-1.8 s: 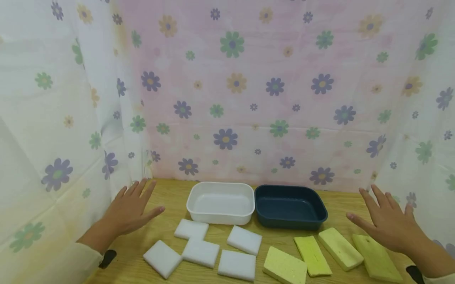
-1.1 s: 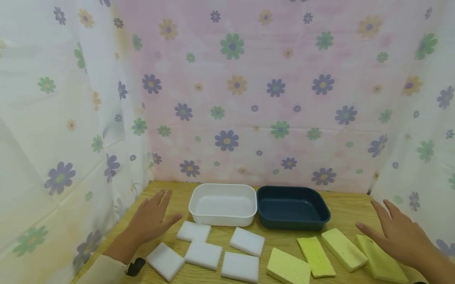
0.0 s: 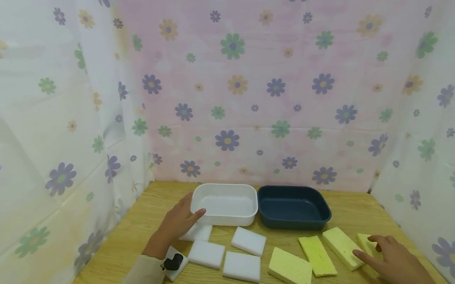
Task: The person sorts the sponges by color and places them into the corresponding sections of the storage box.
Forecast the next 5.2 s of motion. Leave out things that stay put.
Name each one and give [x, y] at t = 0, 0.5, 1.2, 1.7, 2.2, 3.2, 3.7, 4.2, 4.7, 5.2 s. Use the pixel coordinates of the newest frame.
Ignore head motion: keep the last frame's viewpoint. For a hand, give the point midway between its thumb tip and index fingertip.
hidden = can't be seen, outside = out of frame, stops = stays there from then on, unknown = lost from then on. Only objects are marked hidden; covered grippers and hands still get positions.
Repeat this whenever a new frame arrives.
thick pale yellow sponge: [345, 248] [345, 248] [346, 249] [346, 247] [337, 241] [300, 223] [283, 215] [272, 204] [259, 198] [249, 195]
right hand: [358, 246] [353, 256] [349, 261] [350, 257] [341, 250] [303, 231] [286, 221] [275, 210] [261, 204] [251, 200]

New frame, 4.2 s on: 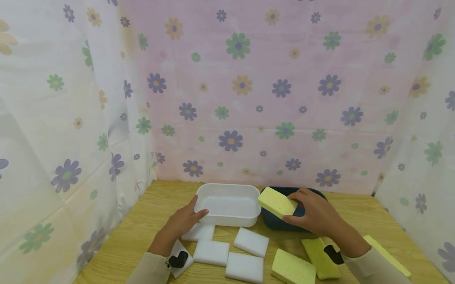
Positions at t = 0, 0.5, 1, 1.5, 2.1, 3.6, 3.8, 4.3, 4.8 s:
thick pale yellow sponge: [277, 204] [265, 198] [254, 195] [244, 196] [235, 202] [238, 210] stops
right hand: [280, 210] [266, 203] [256, 199] [246, 199] [239, 202] [244, 205] [247, 206] [256, 212] [265, 219]

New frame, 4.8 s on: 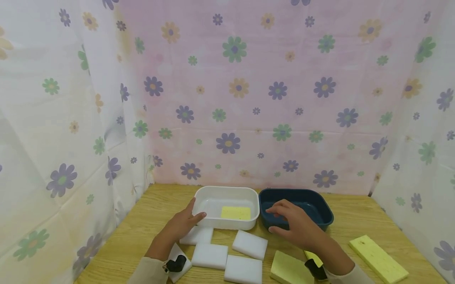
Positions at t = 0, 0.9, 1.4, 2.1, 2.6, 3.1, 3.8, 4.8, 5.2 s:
wide pale yellow sponge: [291, 269] [291, 269] [291, 269] [293, 270] [293, 270] [293, 269] [291, 264] [278, 236] [271, 223]
right hand: [263, 221] [291, 250] [292, 266] [295, 273] [296, 272] [296, 270] [294, 265] [280, 236] [274, 224]

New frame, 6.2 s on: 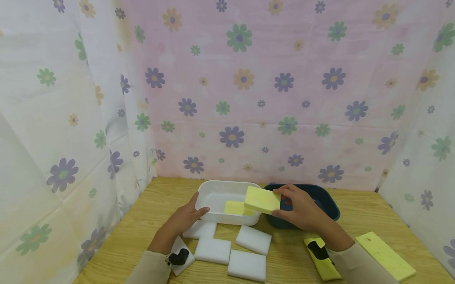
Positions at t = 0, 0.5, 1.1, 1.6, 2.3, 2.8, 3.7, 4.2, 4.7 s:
wide pale yellow sponge: [262, 200] [257, 196] [252, 195] [249, 197] [240, 197] [241, 198] [241, 203] stops
right hand: [267, 202] [261, 198] [256, 197] [251, 198] [244, 196] [245, 197] [243, 203] [245, 202] [252, 201]

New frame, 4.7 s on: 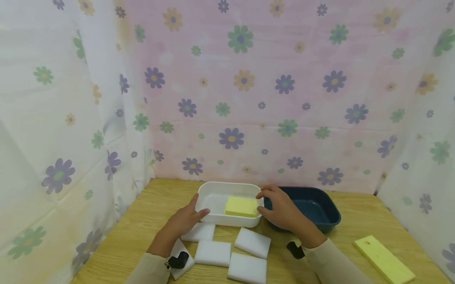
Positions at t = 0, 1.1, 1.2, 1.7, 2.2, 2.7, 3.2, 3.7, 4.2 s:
right hand: [252, 204] [289, 221] [294, 224] [314, 235] [321, 250] [319, 258] [318, 262] stops

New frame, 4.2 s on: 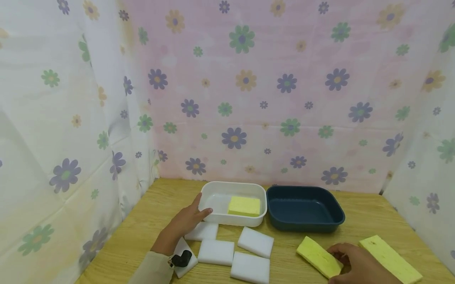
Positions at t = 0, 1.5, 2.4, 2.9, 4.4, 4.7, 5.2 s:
thin bright yellow sponge: [319, 258] [282, 222] [261, 203] [252, 199] [222, 201] stops
right hand: [322, 263] [286, 228] [262, 208] [251, 205] [216, 202] [216, 202] [221, 200]

